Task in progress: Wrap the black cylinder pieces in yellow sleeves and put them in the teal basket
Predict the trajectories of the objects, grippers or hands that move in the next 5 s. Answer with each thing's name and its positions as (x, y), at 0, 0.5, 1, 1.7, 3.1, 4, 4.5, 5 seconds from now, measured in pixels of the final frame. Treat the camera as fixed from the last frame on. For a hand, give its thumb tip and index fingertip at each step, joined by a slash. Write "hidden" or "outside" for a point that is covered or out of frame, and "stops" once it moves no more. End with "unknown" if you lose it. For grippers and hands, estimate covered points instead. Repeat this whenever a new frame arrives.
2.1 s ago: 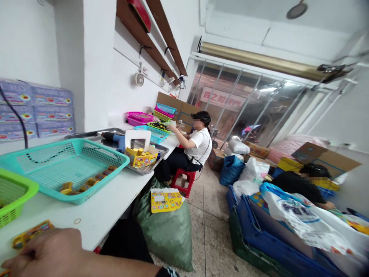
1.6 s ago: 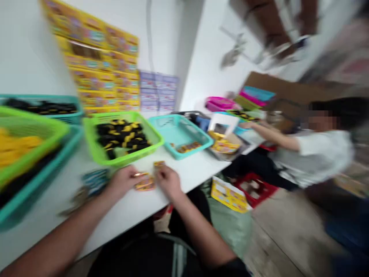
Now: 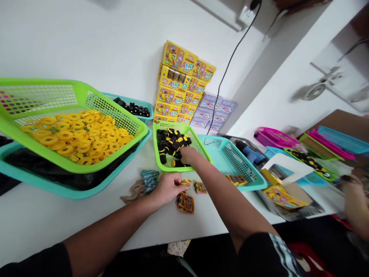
black cylinder with a yellow cap: hidden (200, 165) (203, 187) (207, 187) (201, 189) (197, 191) stops
yellow printed sleeve: (185, 182) (188, 186) (192, 193) (192, 193) (195, 201) (193, 194) (190, 196) (190, 186)
left hand: (189, 186)/(179, 187) (191, 190)/(182, 190) (197, 198)/(188, 199) (197, 192)/(191, 196) (200, 198)/(191, 201) (200, 198)/(189, 196) (195, 187)/(193, 193) (192, 184)/(191, 181)
right hand: (181, 160)/(179, 155) (199, 160)/(194, 159) (205, 182)/(201, 180) (214, 183)/(211, 184) (202, 187)/(204, 187) (198, 188)/(200, 189) (194, 192)/(194, 186) (191, 192)/(195, 184)

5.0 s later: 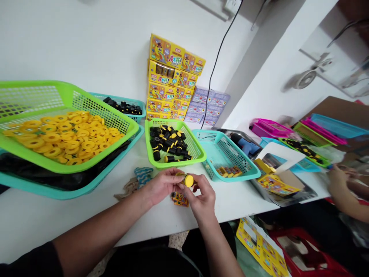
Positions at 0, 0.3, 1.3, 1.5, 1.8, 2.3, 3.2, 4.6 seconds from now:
left hand: (183, 177)/(184, 174) (182, 171)/(187, 177) (182, 176)/(185, 177) (182, 174)/(185, 177) (181, 173)/(183, 176) (180, 175)/(184, 176) (181, 174)/(185, 177) (183, 178)/(186, 181)

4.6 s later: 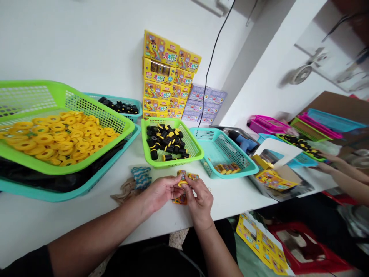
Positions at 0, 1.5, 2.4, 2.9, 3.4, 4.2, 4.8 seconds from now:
left hand: (181, 176)/(184, 179) (183, 177)/(177, 184) (182, 176)/(175, 185) (174, 180)/(165, 183) (153, 183)/(152, 174) (179, 185)/(174, 190) (184, 180)/(178, 184)
right hand: (186, 185)/(185, 179) (207, 160)/(210, 158) (213, 159)/(215, 155) (200, 172)/(201, 175) (180, 190)/(185, 188) (181, 192)/(184, 185) (185, 183)/(188, 186)

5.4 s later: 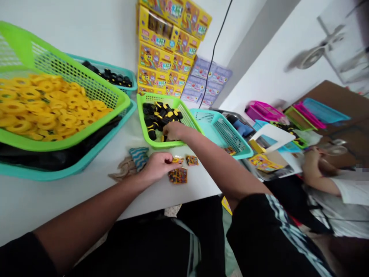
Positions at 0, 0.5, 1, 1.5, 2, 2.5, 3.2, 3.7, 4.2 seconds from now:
black cylinder with a yellow cap: hidden (180, 131) (190, 166) (190, 164) (190, 163) (190, 163) (197, 161) (192, 178) (188, 176)
yellow printed sleeve: (177, 160) (182, 166) (178, 173) (180, 171) (180, 172) (183, 175) (185, 170) (184, 171) (181, 171)
left hand: (182, 164)/(169, 168) (182, 164)/(177, 171) (186, 173)/(175, 174) (187, 174)/(179, 174) (189, 173)/(180, 175) (186, 165)/(186, 174) (189, 172)/(185, 175) (188, 169)/(185, 174) (189, 166)/(182, 170)
right hand: (168, 139)/(166, 137) (174, 132)/(178, 129) (192, 164)/(190, 160) (189, 162)/(189, 160) (188, 161)/(189, 161) (188, 157)/(190, 161) (198, 157)/(198, 158) (187, 181)/(192, 175) (182, 178)/(187, 174)

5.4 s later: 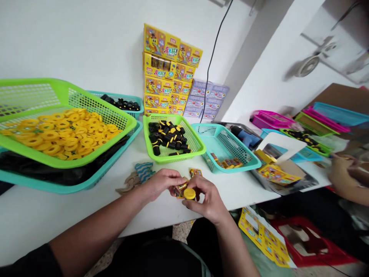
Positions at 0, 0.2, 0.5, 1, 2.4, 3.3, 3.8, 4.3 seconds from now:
black cylinder with a yellow cap: (190, 197) (189, 200) (193, 190) (192, 190) (205, 185) (199, 178) (203, 184) (202, 186)
yellow printed sleeve: (182, 188) (181, 186) (187, 176) (185, 177) (187, 186) (190, 190) (193, 189) (193, 181)
left hand: (188, 179)/(183, 186) (186, 172)/(183, 183) (184, 171)/(179, 180) (186, 175)/(180, 182) (189, 183)/(185, 185) (191, 195)/(186, 191) (189, 189)/(186, 191) (189, 184)/(187, 179)
right hand: (184, 203)/(189, 195) (184, 204)/(189, 196) (187, 192)/(193, 188) (186, 193)/(191, 188) (204, 185)/(205, 179) (202, 173)/(201, 176) (205, 176)/(198, 176) (203, 181)/(201, 182)

